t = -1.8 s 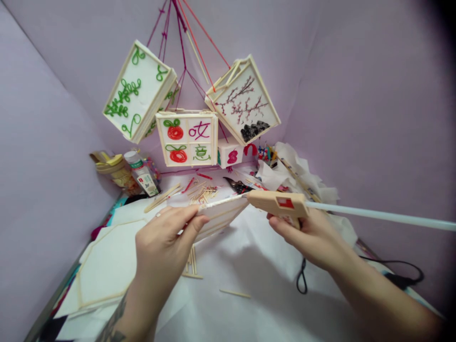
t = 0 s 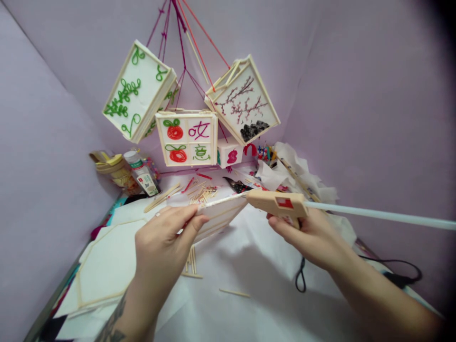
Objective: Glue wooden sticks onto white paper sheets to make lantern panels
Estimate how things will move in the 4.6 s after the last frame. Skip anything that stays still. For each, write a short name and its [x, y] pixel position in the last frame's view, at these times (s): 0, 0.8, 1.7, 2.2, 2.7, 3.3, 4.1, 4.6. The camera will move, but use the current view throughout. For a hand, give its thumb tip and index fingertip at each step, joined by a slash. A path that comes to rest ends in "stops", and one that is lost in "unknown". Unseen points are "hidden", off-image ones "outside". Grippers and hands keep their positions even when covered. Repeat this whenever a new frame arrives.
right hand: [269, 216]/[264, 207] [269, 217]/[264, 209] [269, 215]/[268, 213] [270, 214]/[272, 216] [268, 215]/[263, 207] [268, 215]/[268, 215] stops

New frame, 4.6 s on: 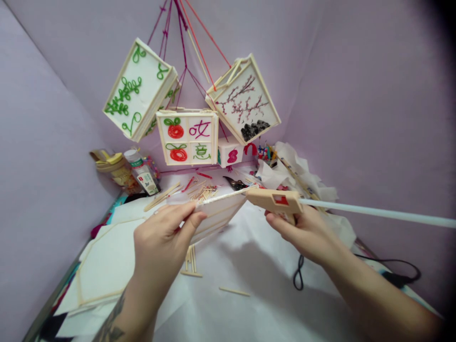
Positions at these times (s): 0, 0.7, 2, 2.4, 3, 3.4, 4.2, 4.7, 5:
beige hot glue gun: [276, 200] [278, 200] [277, 214] [273, 215] [276, 214] stops
left hand: [199, 213]/[199, 207] [199, 212]/[198, 207] [207, 220]/[207, 216] [210, 223]/[210, 219] stops
right hand: [267, 215]/[267, 213] [268, 215]/[269, 214] [264, 225]/[262, 225] stops

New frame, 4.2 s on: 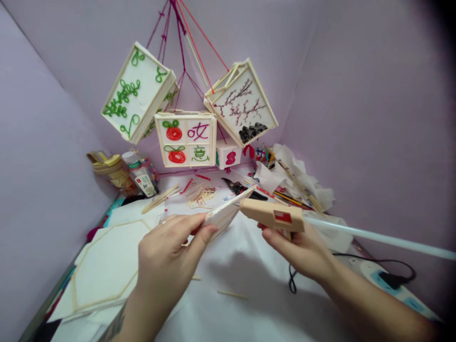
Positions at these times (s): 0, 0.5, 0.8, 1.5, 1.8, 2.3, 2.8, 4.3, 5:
beige hot glue gun: [276, 217] [274, 216] [275, 217] [275, 203] [275, 202] [275, 202] [275, 201] [275, 197] [277, 194]
rectangular paper panel with stick frame: [222, 216] [222, 216] [222, 216] [213, 220] stops
left hand: [210, 225]/[207, 220] [209, 226]/[209, 222] [209, 226]/[208, 221] [198, 216]/[197, 213] stops
right hand: [262, 229]/[261, 227] [261, 228]/[261, 229] [261, 228]/[261, 229] [262, 212]/[265, 219] [263, 213]/[262, 217] [262, 213]/[262, 217] [263, 212]/[262, 216] [264, 208]/[272, 216] [266, 204]/[264, 208]

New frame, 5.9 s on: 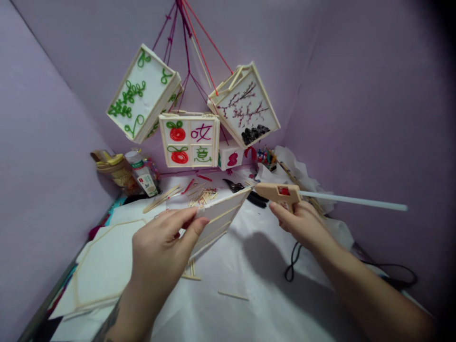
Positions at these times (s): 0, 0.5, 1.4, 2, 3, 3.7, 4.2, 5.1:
beige hot glue gun: [280, 193] [280, 194] [278, 203] [279, 201] [279, 201] [278, 201] [275, 205] [281, 201]
rectangular paper panel with stick frame: [216, 219] [216, 218] [217, 220] [219, 219] [218, 218] [217, 220] [206, 213] [221, 218]
left hand: [201, 216]/[200, 213] [201, 217]/[201, 214] [204, 219]/[204, 215] [205, 220]/[204, 215] [205, 219]/[203, 214] [204, 218]/[202, 214] [185, 201]/[186, 198] [190, 202]/[192, 198]
right hand: [269, 202]/[268, 208] [270, 205]/[271, 213] [266, 216]/[263, 213] [267, 213]/[261, 205] [267, 213]/[264, 211] [265, 214]/[265, 216] [261, 215]/[259, 216] [271, 206]/[266, 204]

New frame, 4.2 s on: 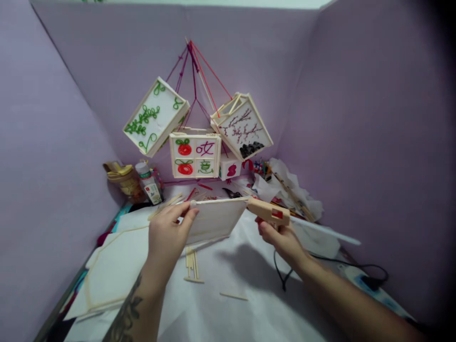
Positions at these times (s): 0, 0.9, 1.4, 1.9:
beige hot glue gun: [271, 213] [276, 209] [276, 200] [273, 207]
rectangular paper panel with stick frame: [212, 219] [223, 224] [226, 218] [228, 213]
left hand: [194, 208]/[194, 206] [197, 210]/[198, 206] [217, 211]/[218, 205] [217, 210]/[221, 202]
right hand: [259, 222]/[257, 222] [267, 214]/[263, 212] [263, 209]/[261, 209] [259, 214]/[263, 211]

